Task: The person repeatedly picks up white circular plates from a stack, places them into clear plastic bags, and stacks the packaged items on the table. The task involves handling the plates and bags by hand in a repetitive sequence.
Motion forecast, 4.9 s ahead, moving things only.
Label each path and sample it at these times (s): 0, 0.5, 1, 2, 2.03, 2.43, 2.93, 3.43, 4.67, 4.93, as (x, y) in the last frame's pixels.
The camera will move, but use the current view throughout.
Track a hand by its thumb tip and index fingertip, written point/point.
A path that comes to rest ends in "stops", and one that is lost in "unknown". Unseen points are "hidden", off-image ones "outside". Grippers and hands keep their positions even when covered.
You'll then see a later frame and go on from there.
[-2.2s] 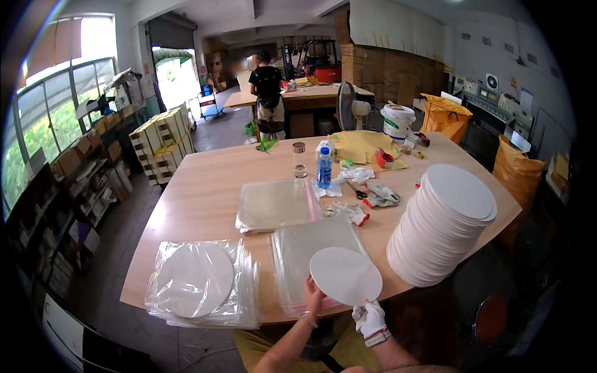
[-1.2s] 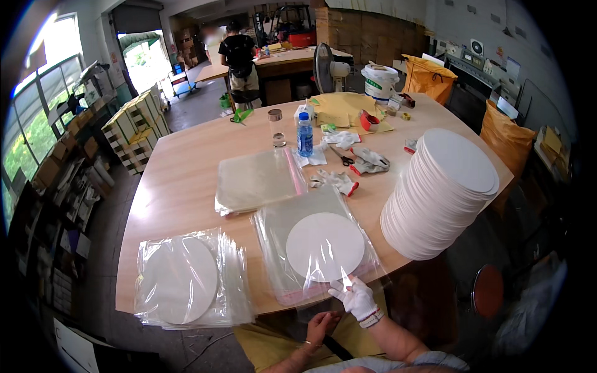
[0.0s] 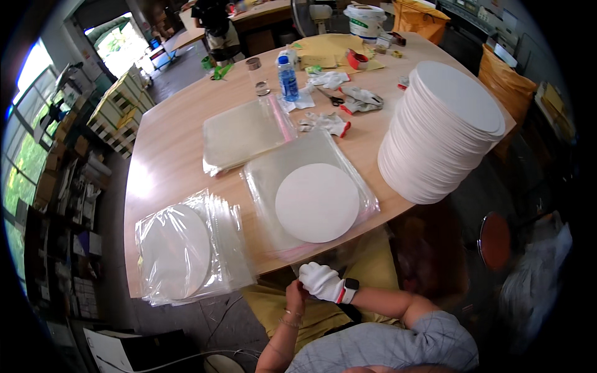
white round plate: (317, 202) (317, 202) (317, 202) (321, 218) (321, 218) (320, 217) (321, 216) (306, 206) (173, 258) (171, 256)
clear plastic bag: (312, 200) (310, 201) (315, 198) (310, 202) (310, 202) (310, 199) (310, 199) (303, 204) (179, 256) (176, 254)
left hand: (297, 278)/(308, 278) (287, 280)/(301, 279) (295, 274)/(299, 265) (286, 258)/(284, 263) (286, 259)/(283, 263) (320, 257)/(313, 242) (323, 252)/(327, 249) (301, 252)/(302, 249) (192, 280)/(178, 269) (243, 281)/(240, 272)
right hand: (308, 283)/(310, 279) (421, 249)/(423, 232) (375, 233)/(376, 232) (374, 216)/(379, 220) (374, 216)/(379, 220) (374, 215)/(378, 219) (377, 210)/(382, 213) (361, 213)/(354, 196) (488, 137)/(486, 130) (486, 132)/(476, 117)

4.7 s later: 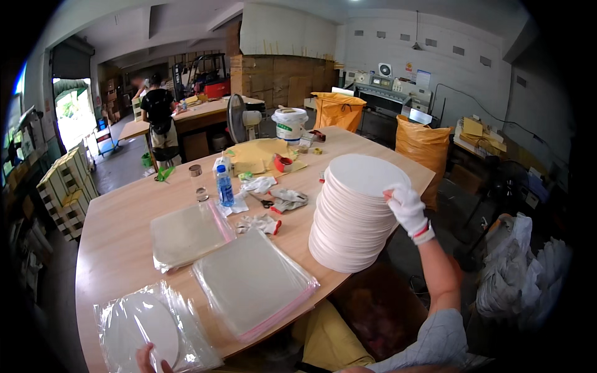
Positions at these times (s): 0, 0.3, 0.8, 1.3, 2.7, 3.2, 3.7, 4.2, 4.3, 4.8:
white round plate: (368, 175) (364, 176) (362, 178) (369, 179) (319, 291) (292, 306) (278, 303) (270, 294) (273, 298) (256, 299)
left hand: (162, 357)/(148, 346) (211, 356)/(207, 348) (239, 345)/(237, 338) (334, 278)/(336, 264) (253, 317)/(250, 315) (230, 310)/(227, 308) (232, 313)/(229, 308) (278, 312)/(278, 308) (289, 319)/(286, 315) (298, 343)/(295, 337)
right hand: (391, 199)/(388, 195) (392, 196)/(381, 187) (400, 196)/(390, 188) (397, 204)/(397, 203) (358, 286)/(349, 281) (327, 314)/(321, 311) (317, 310)/(313, 306) (306, 309)/(304, 305) (309, 313)/(306, 310) (286, 322)/(282, 318)

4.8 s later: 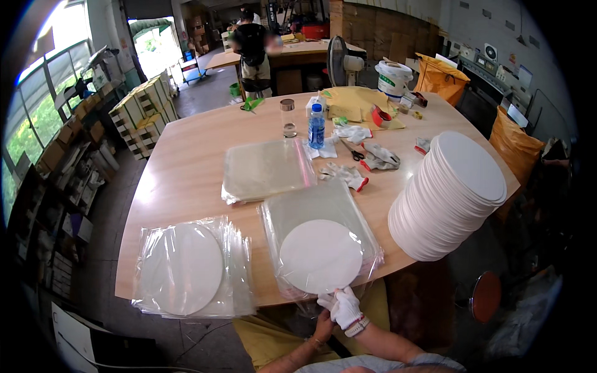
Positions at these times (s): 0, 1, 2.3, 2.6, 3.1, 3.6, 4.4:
left hand: (338, 313)/(338, 305) (300, 318)/(310, 318) (271, 321)/(284, 321) (275, 321)/(270, 310) (283, 304)/(287, 298) (290, 303)/(295, 297) (303, 312)/(296, 305)
right hand: (338, 290)/(336, 283) (336, 303)/(336, 300) (365, 286)/(368, 286) (372, 286)/(372, 284) (376, 284)/(373, 282) (377, 278)/(374, 276) (381, 280)/(377, 277)

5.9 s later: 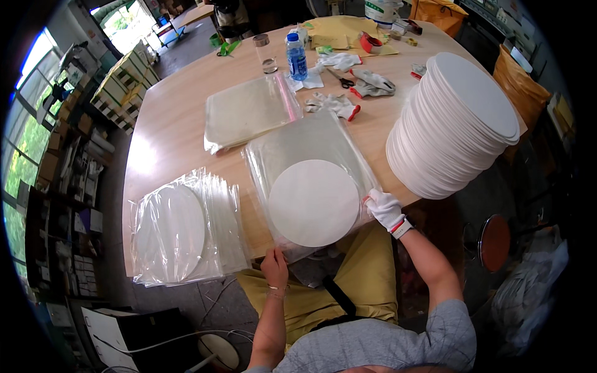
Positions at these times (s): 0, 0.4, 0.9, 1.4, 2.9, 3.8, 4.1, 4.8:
white round plate: (313, 203) (313, 204) (314, 203) (311, 198) (302, 199) (303, 194) (264, 186) (176, 230)
clear plastic bag: (311, 185) (311, 187) (310, 184) (305, 178) (309, 182) (306, 183) (267, 186) (178, 233)
left hand: (278, 248)/(282, 253) (278, 245)/(277, 251) (303, 264)/(303, 263) (305, 232)/(308, 230) (307, 250)/(287, 231) (302, 219)/(309, 216) (264, 245)/(267, 246) (176, 248)/(163, 235)
right hand: (367, 198)/(371, 200) (363, 202)/(370, 203) (366, 197)/(373, 190) (370, 193)/(375, 189) (357, 214)/(360, 215) (363, 190)/(357, 192) (326, 196)/(319, 175) (203, 256)/(188, 235)

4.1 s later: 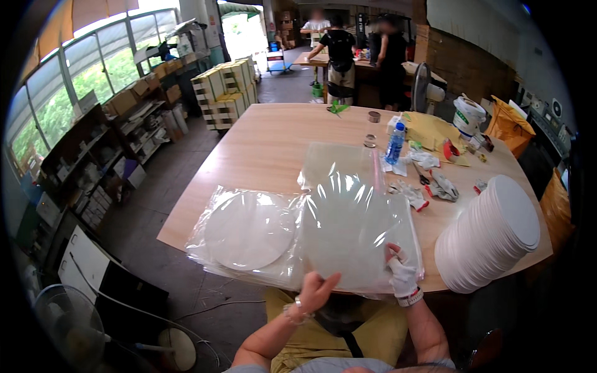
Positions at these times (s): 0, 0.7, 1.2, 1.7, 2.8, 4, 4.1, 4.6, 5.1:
white round plate: (347, 231) (251, 230) stops
clear plastic bag: (347, 233) (249, 233) (253, 228) stops
white round plate: (517, 212) (517, 212) (517, 212) (516, 208) (479, 255) (415, 300) (402, 308) (392, 281) (394, 270)
clear plastic bag: hidden (374, 239) (374, 239) (374, 239) (374, 239) (370, 239) (372, 240) (375, 239) (379, 251)
left hand: (331, 274)/(331, 276) (244, 243)/(235, 227) (221, 237)/(211, 222) (344, 289)/(350, 271) (449, 256)/(451, 247) (348, 262)/(348, 260) (353, 256)/(353, 254) (352, 249)/(348, 247) (380, 282)/(377, 274)
right hand: (388, 258)/(388, 241) (275, 260)/(273, 238) (421, 268)/(418, 265) (526, 245)/(524, 232) (474, 311)/(480, 305) (443, 318)/(439, 311) (430, 327)/(426, 321) (406, 311)/(406, 307) (403, 303)/(406, 297)

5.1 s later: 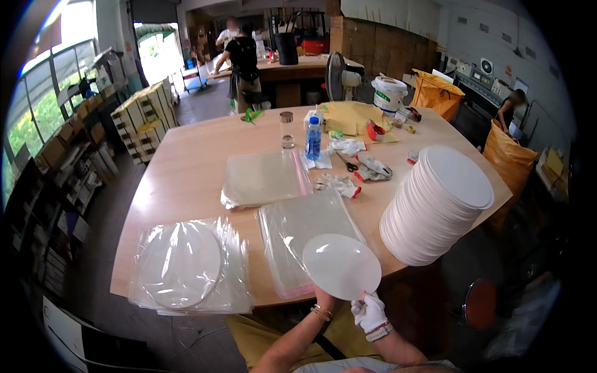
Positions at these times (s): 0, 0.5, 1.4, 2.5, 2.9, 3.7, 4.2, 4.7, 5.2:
white round plate: (341, 267) (336, 252) (335, 253) (335, 253) (335, 253) (333, 259) (331, 259) (343, 256) (339, 260)
clear plastic bag: (322, 250) (335, 255) (330, 256) (327, 257) (328, 250) (322, 249) (325, 251) (337, 251) (332, 248)
left hand: (332, 281)/(327, 273) (327, 310)/(328, 307) (301, 315)/(310, 318) (284, 313)/(287, 310) (297, 305)/(299, 302) (287, 289)/(280, 295) (316, 307)/(320, 306) (332, 297)/(339, 296) (325, 281)/(327, 279)
right hand: (363, 294)/(364, 288) (350, 287)/(347, 281) (339, 305)/(340, 302) (378, 288)/(380, 287) (381, 284)/(381, 283) (372, 268)/(377, 273) (377, 279)/(376, 285) (387, 254)/(386, 261) (390, 263)/(387, 268)

